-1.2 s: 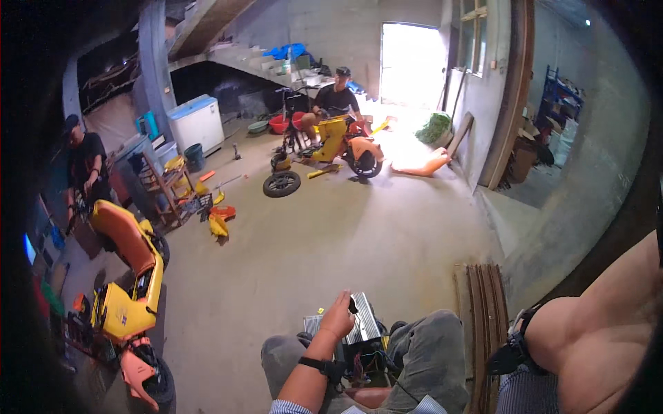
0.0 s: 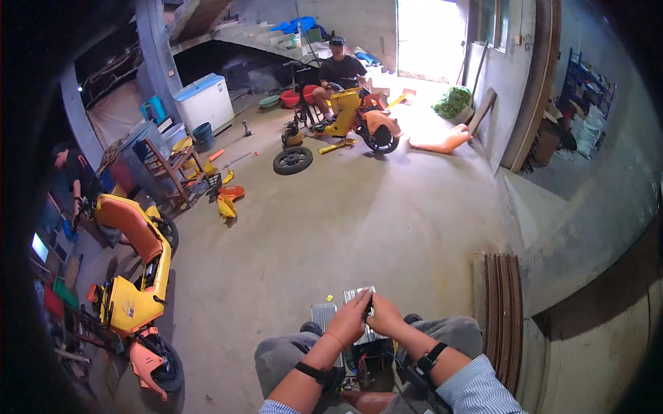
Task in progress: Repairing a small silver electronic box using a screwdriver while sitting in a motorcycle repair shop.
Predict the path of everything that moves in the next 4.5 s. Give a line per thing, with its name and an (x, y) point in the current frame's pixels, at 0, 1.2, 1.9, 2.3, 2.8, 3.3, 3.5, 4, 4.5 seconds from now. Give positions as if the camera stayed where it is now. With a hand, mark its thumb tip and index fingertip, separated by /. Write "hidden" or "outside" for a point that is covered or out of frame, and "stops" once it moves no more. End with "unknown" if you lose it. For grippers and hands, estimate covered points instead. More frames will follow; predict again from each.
left hand: (363, 316)/(370, 291) (365, 317)/(374, 289) (357, 311)/(371, 287) (358, 312)/(360, 283) (354, 313)/(347, 289) (360, 318)/(353, 298) (359, 316)/(353, 296) (360, 312)/(362, 290) (363, 314)/(373, 289)
right hand: (365, 315)/(368, 297) (369, 305)/(375, 287) (370, 301)/(377, 286) (369, 303)/(374, 288) (369, 301)/(376, 286) (369, 306)/(376, 291) stops

